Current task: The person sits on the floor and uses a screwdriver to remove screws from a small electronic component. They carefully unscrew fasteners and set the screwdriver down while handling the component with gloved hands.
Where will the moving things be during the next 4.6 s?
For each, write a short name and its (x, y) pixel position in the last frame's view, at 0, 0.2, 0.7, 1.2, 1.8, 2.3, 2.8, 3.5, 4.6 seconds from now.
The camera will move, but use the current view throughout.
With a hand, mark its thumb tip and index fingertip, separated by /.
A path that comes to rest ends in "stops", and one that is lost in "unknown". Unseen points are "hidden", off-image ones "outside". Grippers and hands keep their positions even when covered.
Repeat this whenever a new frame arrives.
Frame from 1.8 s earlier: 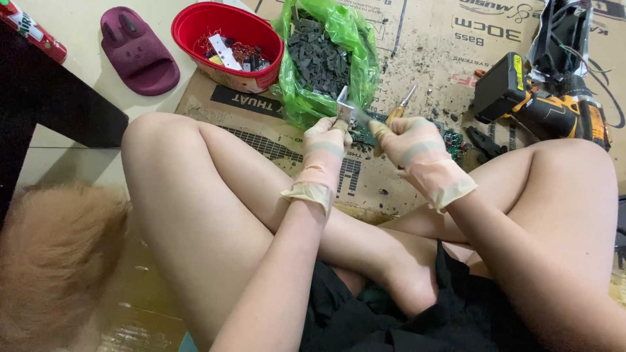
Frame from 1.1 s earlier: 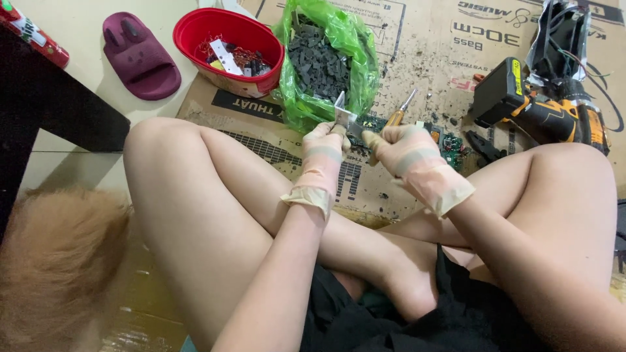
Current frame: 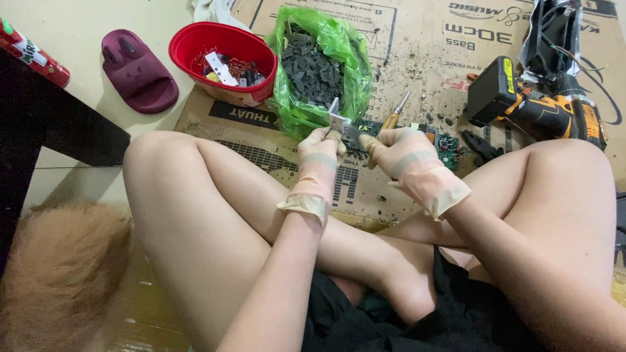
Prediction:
knife with yellow handle: (353, 133) (353, 136) (374, 108) (367, 144) (371, 135) (369, 135) (368, 136) (382, 108) (369, 136)
right hand: (361, 138)/(370, 164) (361, 141)/(372, 167) (384, 117)/(384, 139) (381, 158)/(379, 163) (394, 142)/(394, 160) (390, 144)/(394, 157) (387, 145)/(392, 156) (396, 117)/(406, 124) (386, 147)/(395, 151)

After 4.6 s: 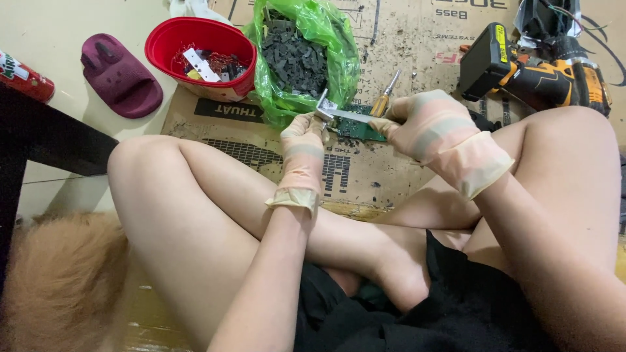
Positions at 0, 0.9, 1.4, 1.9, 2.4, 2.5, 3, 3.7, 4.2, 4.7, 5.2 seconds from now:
small L-shaped metal heat sink: (326, 108) (323, 104) (317, 108) (316, 111) (314, 111) (315, 111) (324, 115) (308, 129) (307, 126) (295, 126) (301, 129)
knife with yellow handle: (356, 117) (376, 86) (353, 103) (357, 114) (356, 119) (348, 131) (338, 126) (320, 148) (325, 145) (319, 142) (325, 145)
left hand: (321, 116)/(328, 117) (321, 115)/(325, 116) (321, 122)/(320, 114) (321, 119)/(317, 109) (318, 110)/(314, 100) (321, 111)/(317, 99) (325, 121)/(326, 102) (265, 105)/(308, 116) (268, 102)/(306, 115) (255, 109)/(294, 121) (256, 106)/(308, 111)
right hand: (374, 127)/(385, 130) (398, 100)/(405, 108) (375, 120)/(381, 123) (374, 127)/(377, 139) (372, 120)/(387, 145) (361, 124)/(381, 156) (352, 129)/(389, 151) (332, 157)/(353, 157) (331, 150)/(355, 159) (328, 159)/(345, 154) (345, 160)/(351, 171)

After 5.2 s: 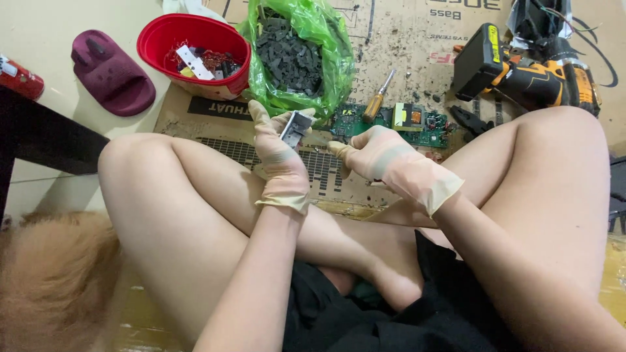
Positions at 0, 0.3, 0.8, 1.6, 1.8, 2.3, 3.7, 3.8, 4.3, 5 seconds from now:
small L-shaped metal heat sink: (295, 129) (296, 131) (297, 130) (298, 127) (297, 127) (300, 128) (303, 132) (305, 131) (319, 142) (314, 138)
knife with yellow handle: (319, 145) (321, 138) (322, 138) (325, 136) (324, 134) (323, 138) (324, 146) (326, 146) (335, 150) (334, 148)
left hand: (249, 105)/(302, 110) (252, 104)/(304, 113) (255, 103)/(304, 111) (254, 103)/(306, 105) (253, 103)/(302, 106) (257, 101)/(303, 116) (259, 102)/(308, 115) (264, 100)/(311, 116) (293, 97)/(325, 130) (282, 98)/(317, 125)
right hand: (339, 160)/(345, 171) (333, 147)/(352, 166) (333, 148)/(354, 163) (337, 144)/(353, 162) (339, 148)/(349, 150) (345, 151)/(352, 150) (337, 150)/(345, 173) (336, 150)/(344, 175) (357, 153)/(363, 153) (354, 156)/(354, 152)

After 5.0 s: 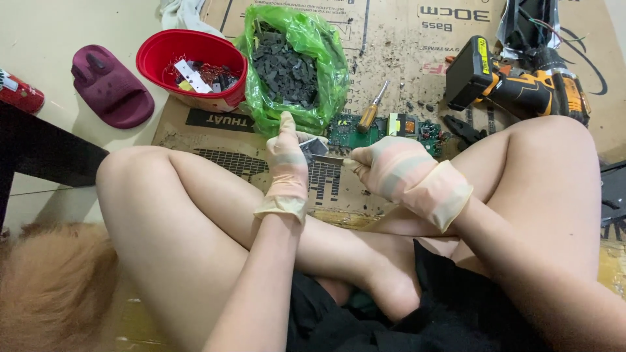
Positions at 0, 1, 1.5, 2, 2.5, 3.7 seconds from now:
small L-shaped metal heat sink: (312, 150) (300, 146) (305, 145) (295, 145) (297, 143) (303, 146)
knife with yellow handle: (332, 159) (327, 159) (329, 156) (325, 160) (317, 161) (314, 162)
left hand: (281, 111)/(315, 137) (261, 117)/(301, 129) (269, 112)/(309, 130) (255, 121)/(284, 122) (259, 129)/(287, 132) (261, 124)/(284, 129)
right hand: (352, 167)/(352, 163) (341, 169)/(343, 170) (345, 165)/(351, 166) (338, 166)/(343, 187) (329, 159)/(353, 174) (319, 169)/(351, 176)

